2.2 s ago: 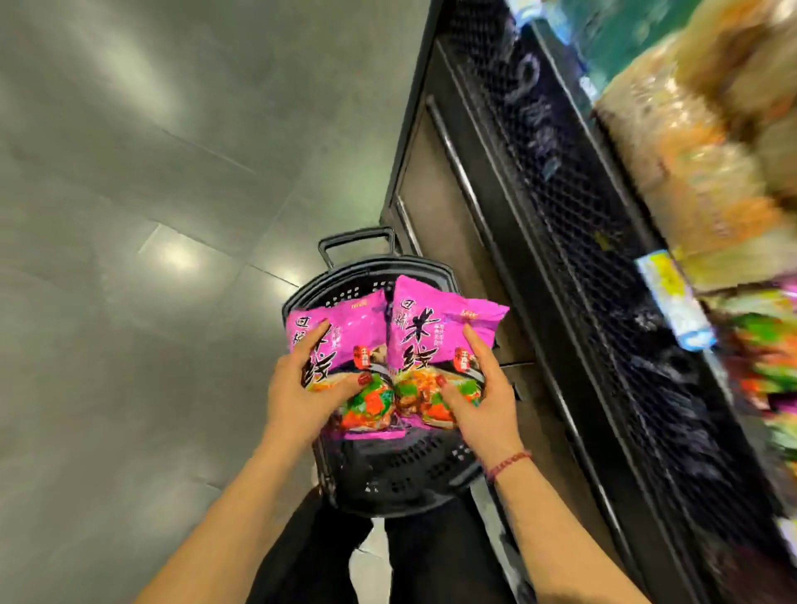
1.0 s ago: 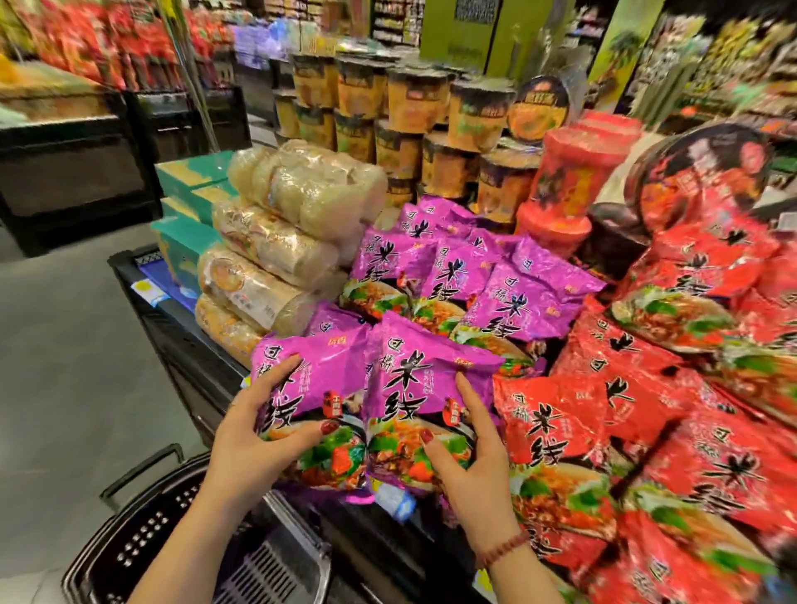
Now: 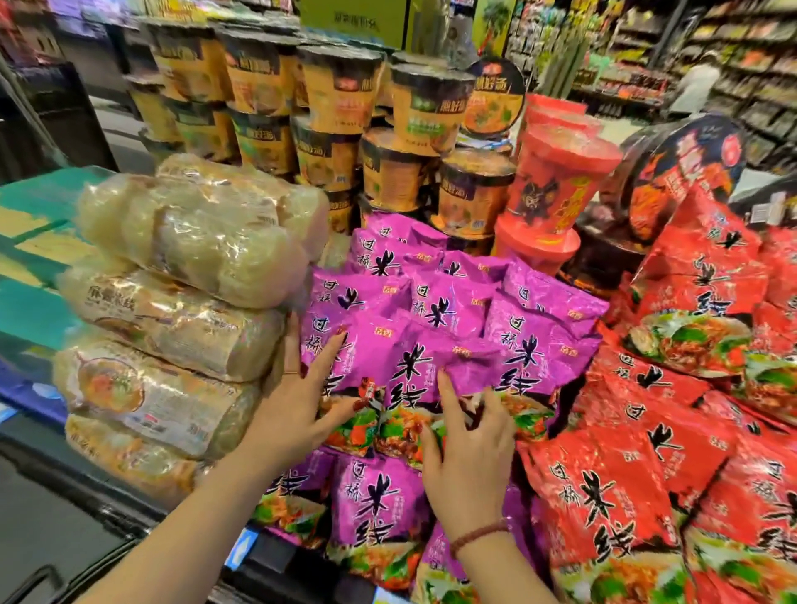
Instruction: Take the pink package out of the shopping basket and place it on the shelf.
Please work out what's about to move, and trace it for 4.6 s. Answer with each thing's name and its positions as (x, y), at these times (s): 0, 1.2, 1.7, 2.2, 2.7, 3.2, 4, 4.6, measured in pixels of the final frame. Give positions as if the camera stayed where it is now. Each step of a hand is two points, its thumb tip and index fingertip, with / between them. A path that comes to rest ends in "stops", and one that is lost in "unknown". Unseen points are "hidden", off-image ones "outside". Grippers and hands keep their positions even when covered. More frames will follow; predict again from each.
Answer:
pink rice noodle packet: (430, 392) (431, 404) (419, 393) (444, 395) (441, 391) (435, 401) (442, 399) (454, 387)
left hand: (361, 397)/(345, 329) (372, 419)/(371, 344) (344, 329)/(360, 288) (425, 244)/(424, 239) (427, 238)/(431, 221) (463, 284)/(459, 254) (477, 455)/(492, 354) (493, 434)/(507, 345)
right hand: (422, 431)/(444, 373) (380, 291)/(372, 276) (387, 335)/(387, 301) (333, 402)/(375, 338) (334, 395)/(370, 336) (492, 377)/(509, 334) (497, 404)/(515, 304) (532, 382)/(562, 306)

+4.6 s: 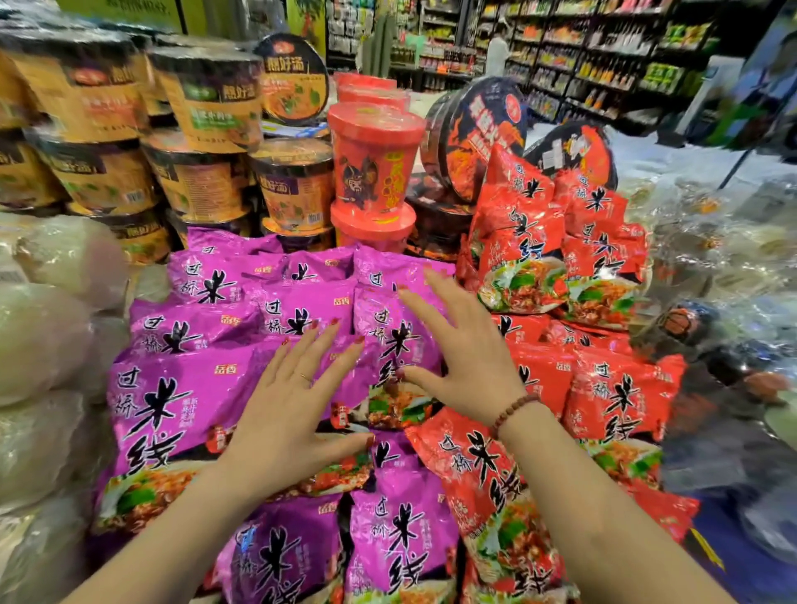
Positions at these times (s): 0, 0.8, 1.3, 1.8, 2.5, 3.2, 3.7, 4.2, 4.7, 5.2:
red rice noodle packet: (486, 486) (486, 486) (486, 486) (486, 486) (486, 486) (486, 486) (486, 486) (486, 486) (499, 476) (518, 422)
red rice noodle packet: (521, 255) (528, 246) (519, 253) (496, 248) (536, 245) (526, 243) (519, 245) stops
red rice noodle packet: (518, 184) (525, 182) (529, 185) (490, 180) (517, 178) stops
red rice noodle packet: (604, 274) (604, 274) (604, 274) (604, 274) (607, 277) (575, 273) (577, 270) (599, 275) stops
left hand: (372, 433)/(363, 339) (480, 204)/(486, 189) (524, 164)/(520, 140) (466, 175)/(461, 147) (535, 246)/(496, 163) (512, 253)/(507, 185) (522, 295)/(522, 211) (552, 438)/(500, 379) (560, 474)/(469, 413) (572, 463)/(543, 406)
right hand: (398, 366)/(403, 284) (492, 289)/(540, 229) (491, 289)/(523, 251) (480, 295)/(502, 256) (622, 256)/(664, 190) (582, 258)/(608, 192) (566, 274)/(582, 210) (617, 437)/(649, 364) (622, 470)/(663, 407) (576, 549)/(627, 460)

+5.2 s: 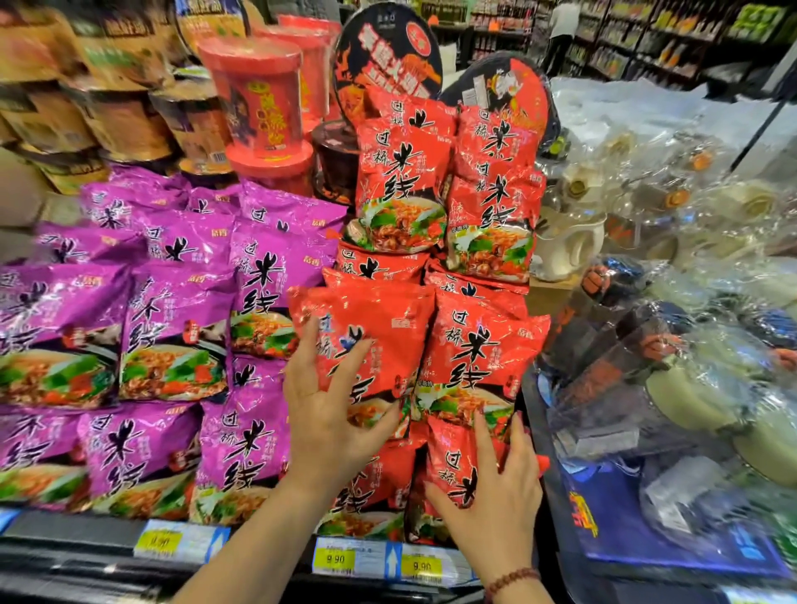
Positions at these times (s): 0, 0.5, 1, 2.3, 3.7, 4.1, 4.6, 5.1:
red rice noodle packet: (359, 355) (394, 368) (374, 369) (381, 378) (364, 367) stops
red rice noodle packet: (367, 492) (367, 492) (367, 492) (367, 492) (348, 493) (339, 490) stops
left hand: (396, 397)/(368, 338) (418, 420)/(405, 347) (369, 411)/(367, 355) (355, 412)/(360, 357) (331, 454)/(323, 465) (323, 439)/(306, 437) (339, 430)/(348, 355) (351, 435)/(360, 360)
right hand: (421, 488)/(482, 409) (421, 484)/(479, 408) (371, 435)/(397, 365) (385, 408)/(412, 346) (364, 403)/(405, 329) (363, 422)/(397, 349) (367, 422)/(393, 345) (400, 426)/(437, 365)

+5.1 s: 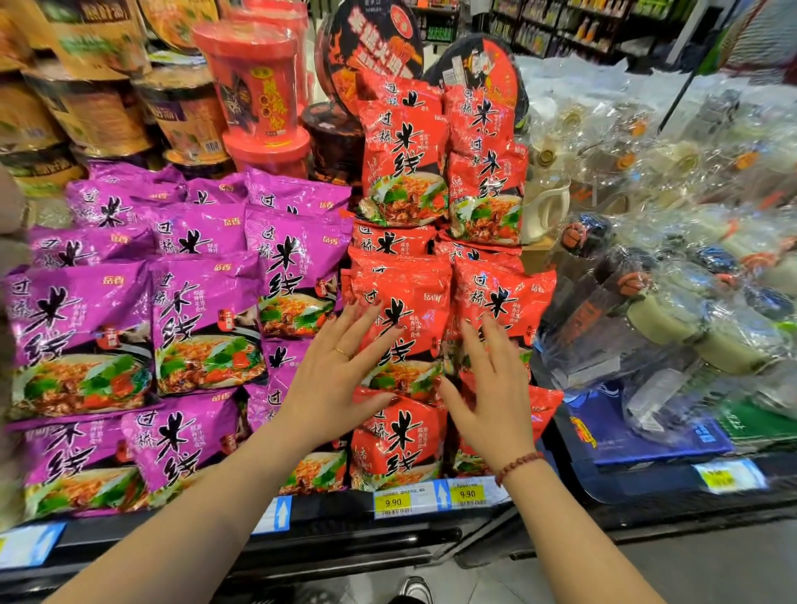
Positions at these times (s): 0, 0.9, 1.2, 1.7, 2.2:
left hand: (394, 392)/(397, 323) (319, 386)/(314, 342) (197, 404)/(177, 355) (200, 388)/(197, 336) (164, 433)/(149, 379)
right hand: (440, 375)/(465, 318) (373, 412)/(379, 365) (244, 438)/(237, 381) (208, 398)/(218, 343) (226, 436)/(254, 363)

